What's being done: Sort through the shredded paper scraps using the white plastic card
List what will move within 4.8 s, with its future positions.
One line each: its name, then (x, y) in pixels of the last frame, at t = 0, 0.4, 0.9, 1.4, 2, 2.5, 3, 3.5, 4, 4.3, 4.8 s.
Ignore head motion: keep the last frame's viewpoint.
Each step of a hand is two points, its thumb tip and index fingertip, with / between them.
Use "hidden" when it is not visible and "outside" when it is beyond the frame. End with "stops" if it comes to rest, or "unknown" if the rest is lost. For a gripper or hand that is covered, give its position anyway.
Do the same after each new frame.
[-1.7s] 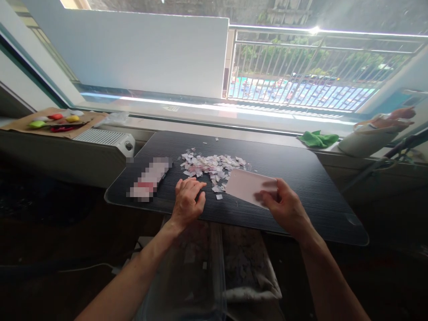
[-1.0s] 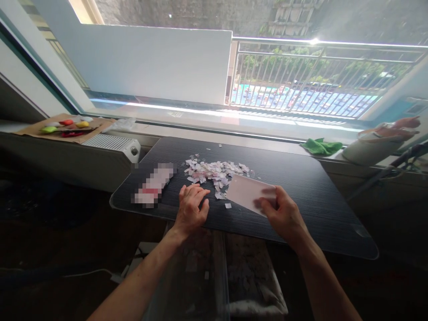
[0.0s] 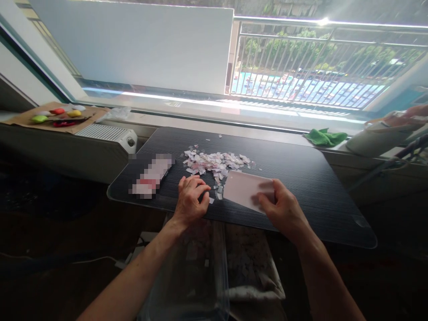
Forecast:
white plastic card: (248, 190) (255, 193) (247, 194) (255, 196) (262, 196) (251, 206) (259, 187) (261, 199) (269, 209) (251, 191) (244, 187)
left hand: (205, 192)/(210, 191) (205, 192)/(210, 192) (205, 192)/(209, 192) (220, 209)/(227, 204) (213, 205)/(218, 200) (195, 195)/(201, 188) (198, 190)/(201, 186) stops
right hand: (255, 194)/(257, 191) (263, 197)/(263, 192) (259, 200)/(259, 194) (265, 200)/(268, 199) (269, 201)/(271, 197) (262, 210)/(263, 206) (267, 190)/(268, 184) (269, 201)/(267, 194) (277, 210)/(281, 205) (259, 196)/(263, 193) (248, 191)/(253, 190)

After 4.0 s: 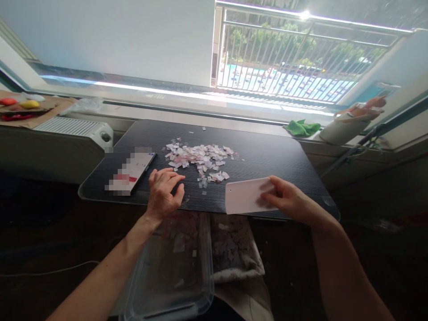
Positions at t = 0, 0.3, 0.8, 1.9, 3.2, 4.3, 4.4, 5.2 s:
white plastic card: (250, 196) (235, 181) (228, 177) (224, 192) (208, 185) (247, 186) (254, 181) (251, 182)
left hand: (182, 184)/(185, 180) (180, 183)/(184, 178) (179, 183)/(185, 178) (177, 182)/(183, 178) (171, 179)/(177, 173) (172, 178)/(177, 174) (172, 178)/(178, 174) (202, 189)/(210, 183)
right hand: (258, 196)/(261, 192) (241, 184)/(246, 182) (232, 181)/(237, 180) (230, 196)/(234, 192) (215, 187)/(218, 184) (251, 193)/(254, 188) (257, 186)/(261, 182) (259, 188)/(261, 186)

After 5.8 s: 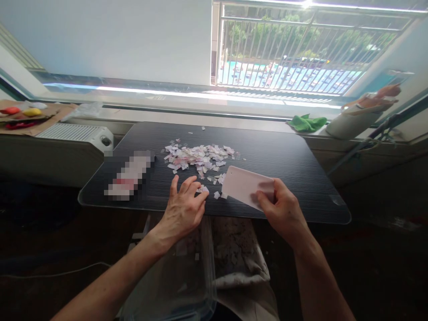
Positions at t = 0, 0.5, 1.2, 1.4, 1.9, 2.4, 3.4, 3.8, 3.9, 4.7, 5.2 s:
white plastic card: (248, 187) (245, 189) (259, 191) (251, 184) (241, 186) (246, 195) (232, 178) (232, 180) (230, 181) (220, 179) (219, 182)
left hand: (202, 199)/(207, 194) (207, 207)/(217, 200) (213, 216)/(221, 207) (203, 207)/(211, 198) (175, 184)/(180, 176) (175, 184)/(179, 176) (186, 193)/(193, 187) stops
right hand: (257, 192)/(260, 189) (257, 195)/(258, 192) (268, 195)/(273, 193) (260, 186)/(263, 181) (249, 186)/(248, 181) (254, 195)/(255, 191) (240, 182)/(242, 181) (241, 185)/(243, 183) (241, 185)/(243, 184) (228, 183)/(230, 181) (229, 186)/(231, 185)

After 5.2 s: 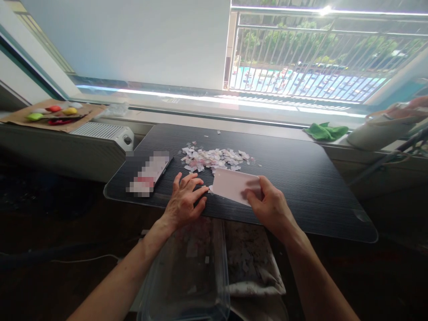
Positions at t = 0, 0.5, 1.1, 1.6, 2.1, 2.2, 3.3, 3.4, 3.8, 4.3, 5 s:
white plastic card: (237, 186) (236, 190) (236, 182) (235, 183) (225, 180) (244, 188) (264, 194) (265, 195) (275, 200) (278, 200) (280, 201)
left hand: (204, 197)/(209, 191) (201, 195)/(206, 190) (202, 199)/(209, 195) (205, 205)/(212, 201) (197, 193)/(200, 195) (197, 193)/(200, 194) (219, 207)/(226, 200) (219, 206)/(224, 200) (224, 207)/(228, 202) (232, 211)/(237, 202) (241, 217)/(245, 207)
right hand: (247, 191)/(249, 190) (246, 193)/(247, 191) (246, 186)/(247, 184) (245, 186)/(245, 185) (238, 184)/(237, 181) (254, 192)/(253, 189) (274, 202)/(277, 202) (277, 202)/(280, 202) (284, 205)/(288, 205) (289, 207)/(294, 208) (291, 209)/(296, 211)

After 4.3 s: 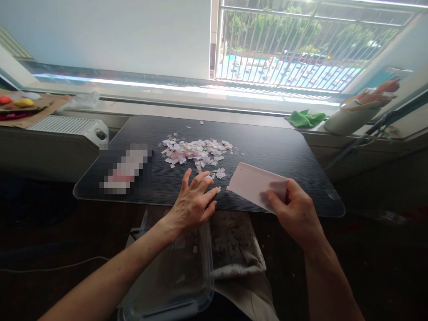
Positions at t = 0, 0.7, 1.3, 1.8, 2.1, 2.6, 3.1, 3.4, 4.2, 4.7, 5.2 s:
white plastic card: (257, 186) (259, 187) (260, 191) (255, 187) (231, 180) (243, 178) (247, 180) (249, 189) (261, 195) (264, 193) (214, 189)
left hand: (215, 201)/(220, 192) (223, 205)/(227, 195) (211, 195)/(219, 189) (192, 202)/(201, 194) (180, 186)/(187, 181) (178, 182)/(184, 179) (179, 182)/(184, 181) (179, 183)/(184, 181) (180, 183)/(184, 181) (179, 182)/(184, 181) (172, 180)/(180, 177)
right hand: (266, 192)/(272, 192) (268, 193)/(274, 195) (269, 197)/(274, 198) (262, 192)/(268, 194) (241, 186)/(245, 186) (251, 182)/(257, 179) (255, 182)/(256, 176) (257, 190)/(257, 185) (269, 197)/(271, 191) (272, 196)/(274, 192) (225, 192)/(229, 192)

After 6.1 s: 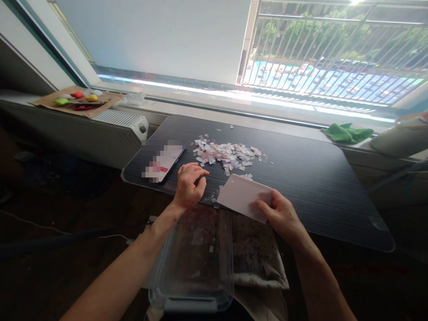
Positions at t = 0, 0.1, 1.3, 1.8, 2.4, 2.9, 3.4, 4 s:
right hand: (255, 201)/(257, 199) (253, 202)/(254, 200) (257, 195)/(263, 198) (256, 194)/(260, 195) (251, 196)/(253, 193) (256, 198)/(258, 194) (256, 194)/(257, 191) (255, 193)/(257, 190)

